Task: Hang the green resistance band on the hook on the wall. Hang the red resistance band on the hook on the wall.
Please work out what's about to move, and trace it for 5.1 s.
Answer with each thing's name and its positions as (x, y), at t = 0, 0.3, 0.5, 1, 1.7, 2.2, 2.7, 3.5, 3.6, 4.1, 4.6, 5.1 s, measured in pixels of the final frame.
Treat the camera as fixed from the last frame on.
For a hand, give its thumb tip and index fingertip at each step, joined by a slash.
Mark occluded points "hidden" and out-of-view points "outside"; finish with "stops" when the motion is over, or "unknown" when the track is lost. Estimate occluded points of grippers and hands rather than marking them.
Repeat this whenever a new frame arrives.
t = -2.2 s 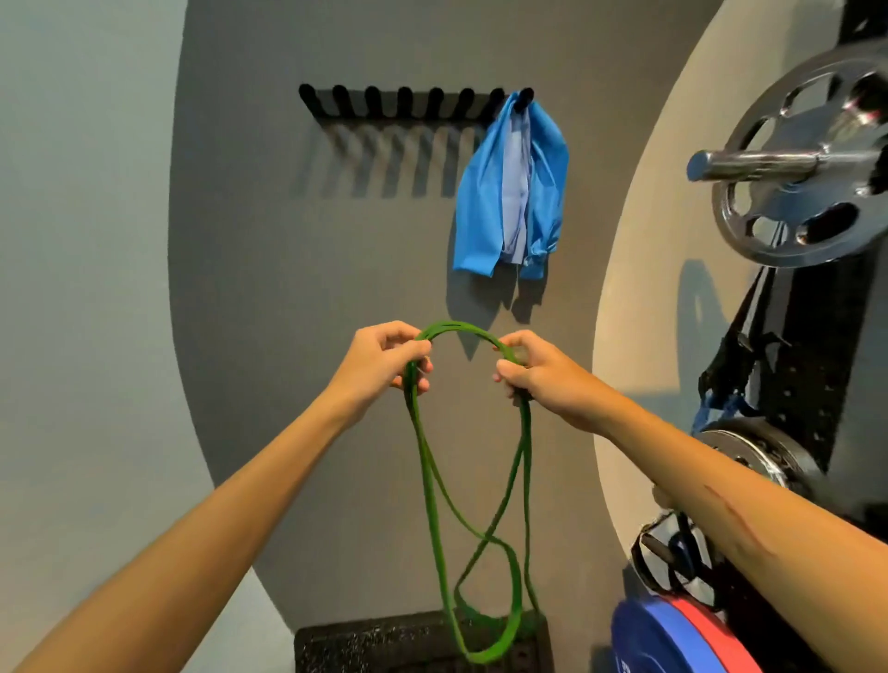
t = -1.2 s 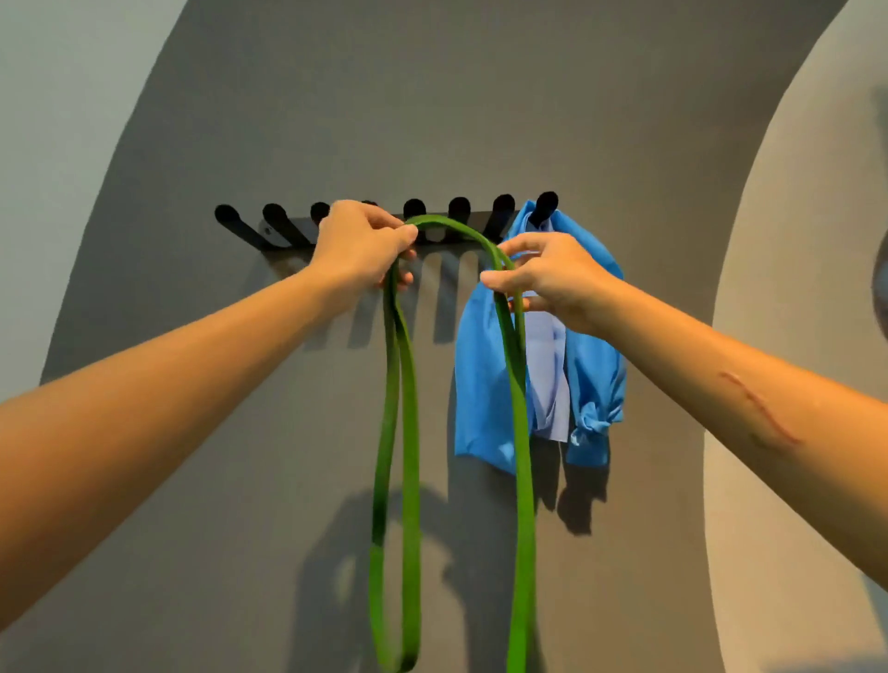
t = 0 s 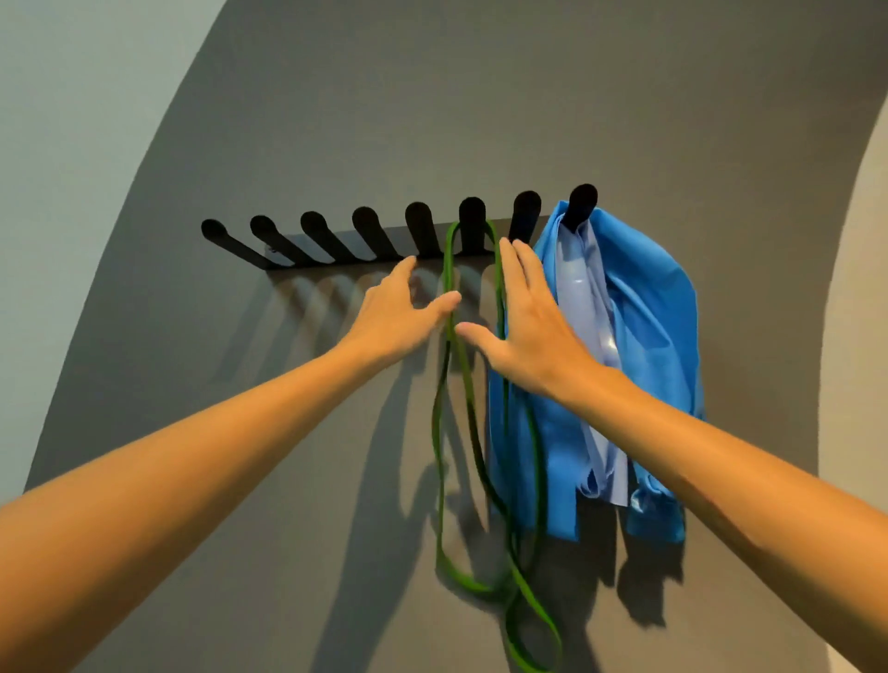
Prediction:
left hand: (456, 294)/(414, 256) (305, 497)/(299, 391) outside/(110, 524) unknown
right hand: (457, 325)/(500, 243) (360, 520)/(369, 379) outside/(205, 484) unknown

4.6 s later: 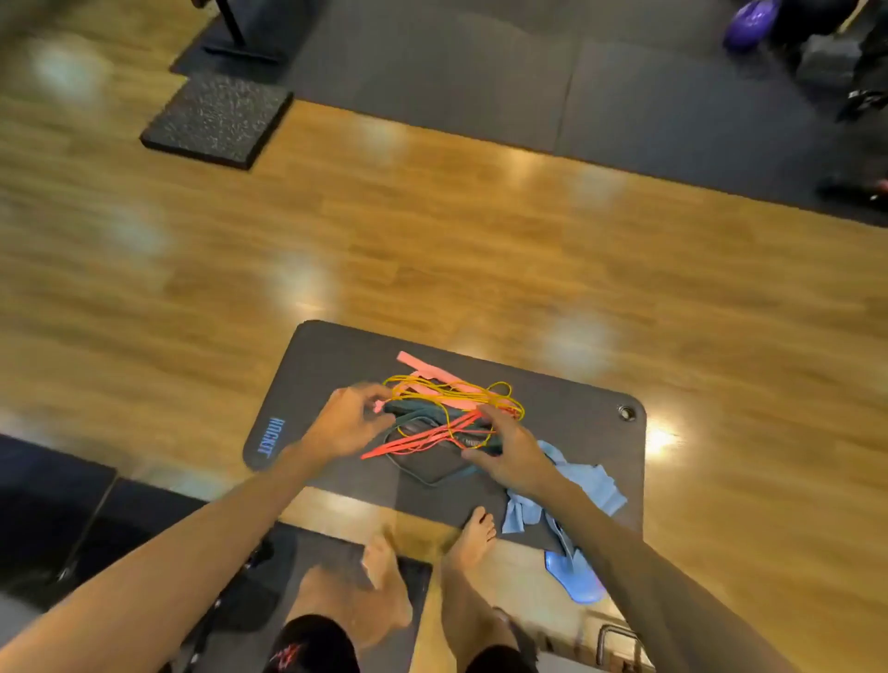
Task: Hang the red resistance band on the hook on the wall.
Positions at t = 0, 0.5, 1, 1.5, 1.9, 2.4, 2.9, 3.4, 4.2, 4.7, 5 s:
red resistance band: (433, 436) (433, 436) (460, 430) (447, 373) (475, 274) (532, 278) outside hidden hidden hidden hidden
left hand: (393, 422)/(391, 406) (423, 431)/(418, 423) (408, 448)/(407, 444) (415, 370)/(409, 369) (420, 270)/(416, 278) (514, 217)/(509, 221) outside outside unknown
right hand: (461, 454)/(475, 409) (444, 450)/(455, 425) (461, 455)/(465, 451) (470, 386)/(476, 376) (524, 301)/(529, 294) (630, 377)/(630, 368) outside unknown

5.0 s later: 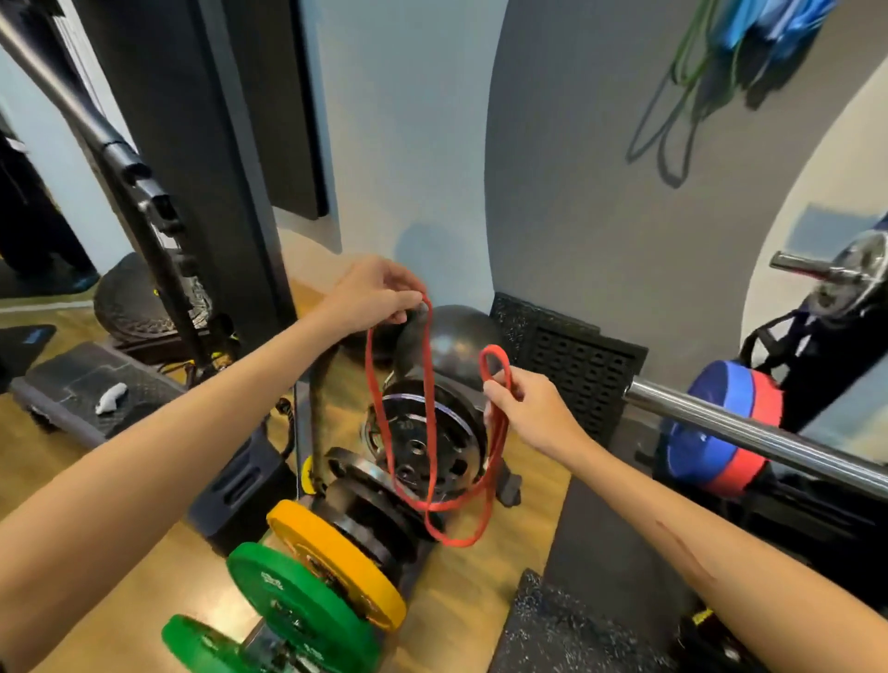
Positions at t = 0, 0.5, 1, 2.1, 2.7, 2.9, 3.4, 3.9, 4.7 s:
red resistance band: (436, 444) (480, 323) (516, 272) (584, 206) (601, 233) (616, 210) (642, 190) (639, 142) outside
left hand: (417, 296)/(424, 291) (501, 261)/(509, 252) (520, 317)/(514, 283) (561, 263)/(554, 264) (599, 218)/(607, 224) (614, 212)/(619, 217) (637, 185)/(637, 185) (616, 132)/(618, 126) outside
right hand: (490, 383)/(490, 402) (478, 295)/(493, 285) (525, 204)/(525, 217) (598, 164)/(608, 166) (637, 250)/(638, 248) (651, 216)/(647, 198) (627, 186)/(628, 189) (643, 145)/(638, 153) outside

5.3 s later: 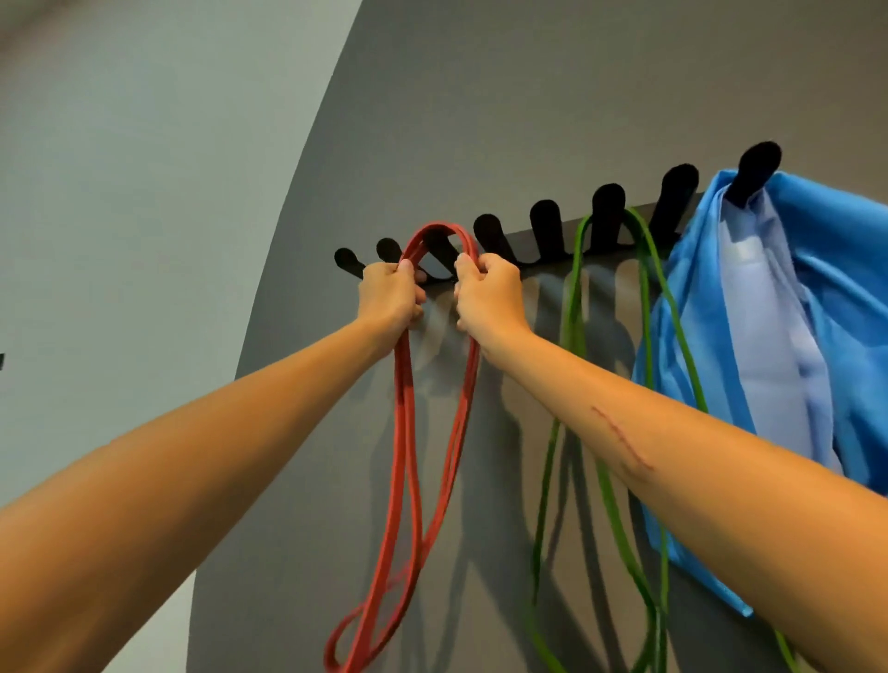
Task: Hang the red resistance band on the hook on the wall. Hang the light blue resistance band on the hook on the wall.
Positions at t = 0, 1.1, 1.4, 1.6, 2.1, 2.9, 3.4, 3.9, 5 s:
right hand: (463, 254)/(458, 280) outside unknown

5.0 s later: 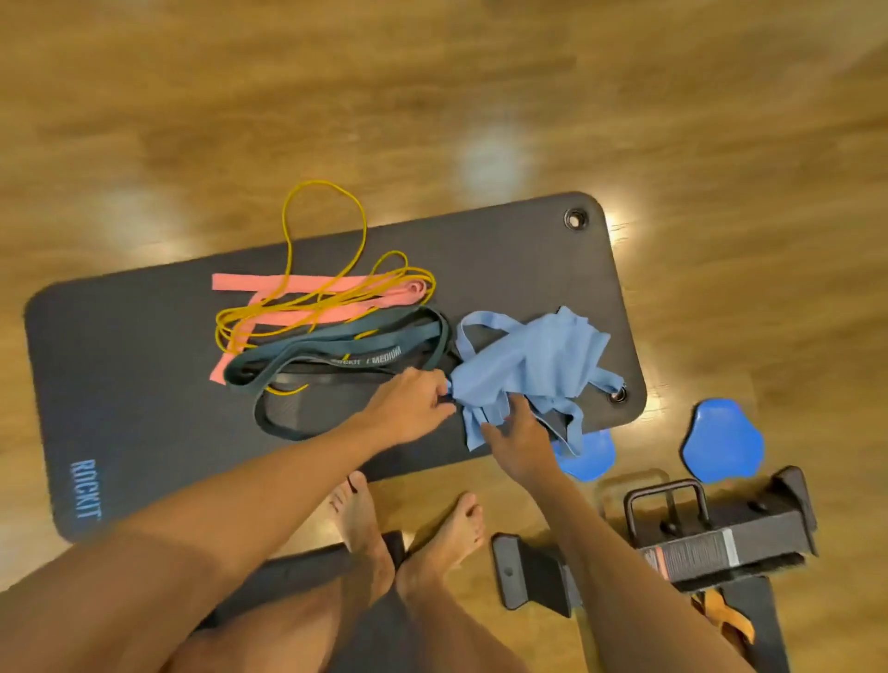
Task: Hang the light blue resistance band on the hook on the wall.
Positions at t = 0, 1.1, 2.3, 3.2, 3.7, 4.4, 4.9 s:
wide light blue resistance band: (534, 364) (530, 364) outside hidden hidden hidden hidden
left hand: (452, 406)/(441, 398) (550, 384)/(552, 409) unknown
right hand: (484, 427)/(504, 391) (591, 414)/(547, 445) unknown

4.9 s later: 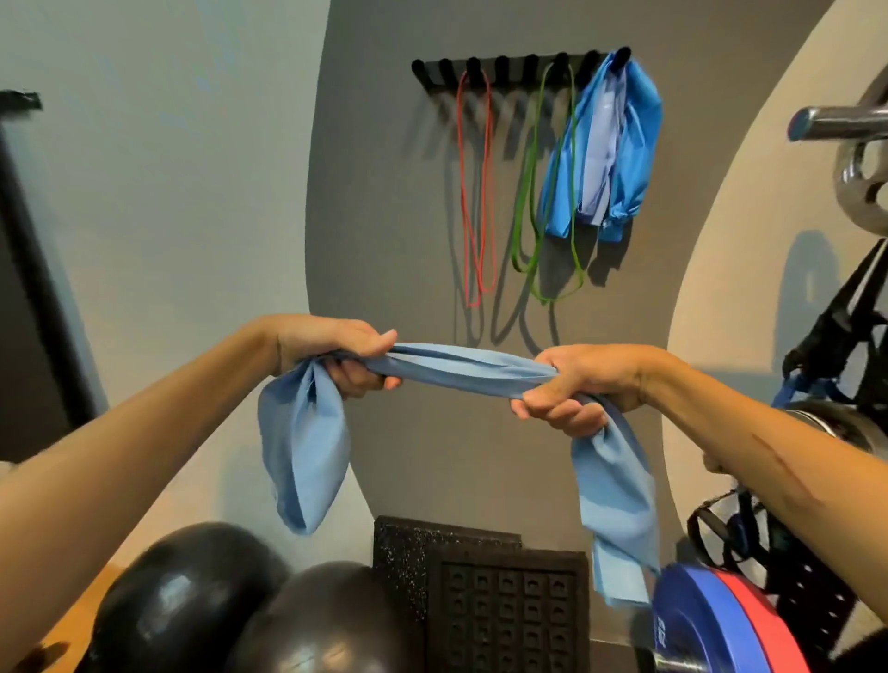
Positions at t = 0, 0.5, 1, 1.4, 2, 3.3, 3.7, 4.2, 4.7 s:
wide light blue resistance band: (461, 370) (423, 211) (429, 120) (427, 85) (416, 136) hidden hidden hidden hidden
left hand: (403, 349)/(389, 398) (388, 194)/(373, 213) (403, 64)/(401, 87) (418, 26)/(415, 43) (424, 145)/(414, 143) unknown
right hand: (520, 411)/(528, 419) (455, 226)/(458, 240) (424, 142)/(445, 145) (430, 89)/(432, 92) (418, 143)/(445, 107) outside unknown

